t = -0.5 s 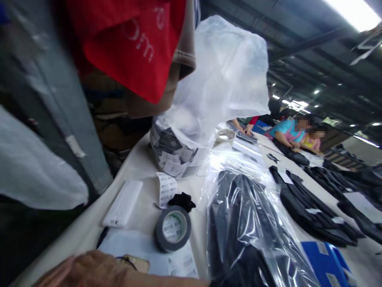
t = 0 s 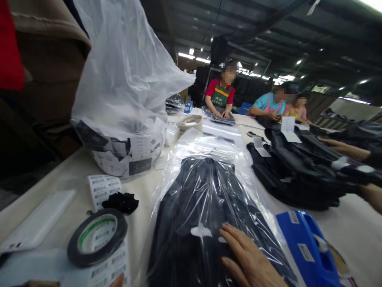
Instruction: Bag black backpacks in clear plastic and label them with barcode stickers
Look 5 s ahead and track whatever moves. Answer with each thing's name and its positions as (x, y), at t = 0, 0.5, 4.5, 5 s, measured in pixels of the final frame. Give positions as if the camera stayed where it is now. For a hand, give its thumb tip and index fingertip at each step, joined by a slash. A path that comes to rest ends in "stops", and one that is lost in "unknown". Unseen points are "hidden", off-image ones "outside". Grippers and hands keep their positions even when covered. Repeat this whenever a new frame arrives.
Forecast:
black backpack in clear plastic bag: (209, 223) (209, 226) (223, 243) (223, 242)
barcode sticker strip: (109, 247) (109, 247) (127, 283) (126, 281)
right hand: (223, 256)/(218, 231) outside/(220, 273) outside outside

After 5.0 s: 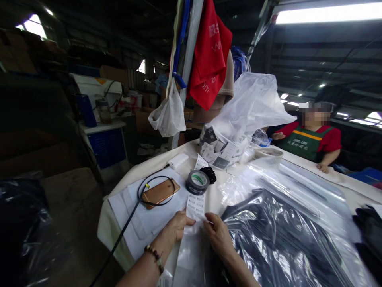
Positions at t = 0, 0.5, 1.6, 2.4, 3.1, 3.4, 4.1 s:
black backpack in clear plastic bag: (284, 247) (284, 247) (284, 247) (284, 247) (307, 259) stops
barcode sticker strip: (193, 219) (193, 219) (193, 218) (196, 200) stops
small barcode sticker: hidden hidden (219, 215) (260, 243) (304, 228) (294, 227) (292, 231)
left hand: (197, 225)/(201, 215) (194, 228)/(200, 219) (193, 225)/(192, 218) (262, 237)/(250, 239) (309, 229)/(302, 229) (299, 230)/(296, 230) (294, 230)/(292, 231)
right hand: (207, 222)/(202, 216) (200, 225)/(197, 217) (219, 222)/(220, 213) outside/(271, 262) (286, 273)/(273, 246) stops

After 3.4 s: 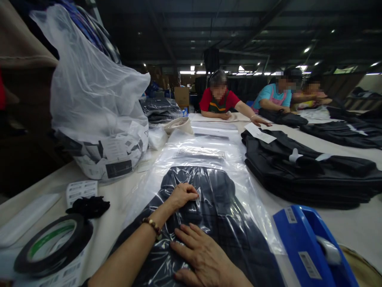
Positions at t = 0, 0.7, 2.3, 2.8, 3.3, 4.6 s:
black backpack in clear plastic bag: (200, 227) (201, 228) hidden (178, 207) (178, 233) (178, 233)
barcode sticker strip: (66, 259) (66, 259) (66, 259) (66, 259) (66, 259) (81, 286)
black tape roll: (54, 243) (54, 243) (54, 244) (56, 241) (58, 241) (38, 252)
black fabric scrunchie: (89, 206) (89, 206) (89, 206) (89, 206) (88, 206) (20, 228)
left hand: (197, 196)/(197, 197) (198, 196)/(198, 198) (55, 262)/(45, 242) (52, 274)/(61, 253) (79, 255)/(61, 243) (63, 263)/(58, 251)

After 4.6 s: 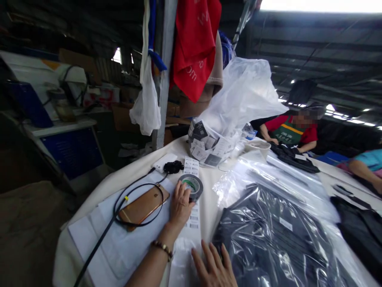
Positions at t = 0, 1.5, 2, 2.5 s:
black backpack in clear plastic bag: (275, 239) (275, 239) (275, 239) (282, 277)
barcode sticker strip: (190, 223) (180, 223) (186, 222) (194, 221)
black tape roll: (190, 187) (193, 180) (195, 176) (201, 180)
left hand: (189, 202)/(191, 193) (182, 190)/(189, 187) (185, 186)/(191, 176) (243, 242)/(228, 238)
right hand: (201, 271)/(189, 253) (182, 265)/(179, 263) unknown

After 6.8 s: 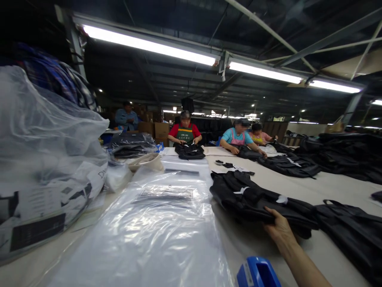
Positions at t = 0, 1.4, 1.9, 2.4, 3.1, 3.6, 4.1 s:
black backpack with straps: (260, 204) hidden hidden hidden outside outside outside

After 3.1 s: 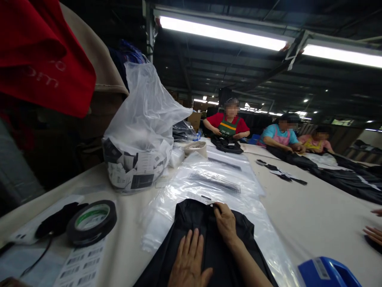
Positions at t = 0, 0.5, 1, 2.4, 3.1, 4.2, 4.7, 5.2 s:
black backpack with straps: (206, 247) (213, 250) (211, 254) (209, 262) stops
white hang tag: hidden hidden (203, 204) (193, 193) (206, 192) (207, 193) hidden hidden
left hand: (204, 268)/(203, 238) (211, 220)/(214, 208) (184, 210)/(186, 199) (195, 201)/(191, 193) (189, 207)/(195, 200) (205, 200)/(201, 205) (208, 203)/(207, 203) (202, 209)/(209, 207)
right hand: (216, 208)/(213, 204) (221, 216)/(218, 209) (221, 220)/(220, 214) (202, 193)/(205, 189) (215, 191)/(220, 190) (215, 199)/(218, 193) (210, 206)/(211, 199) (208, 218)/(208, 208)

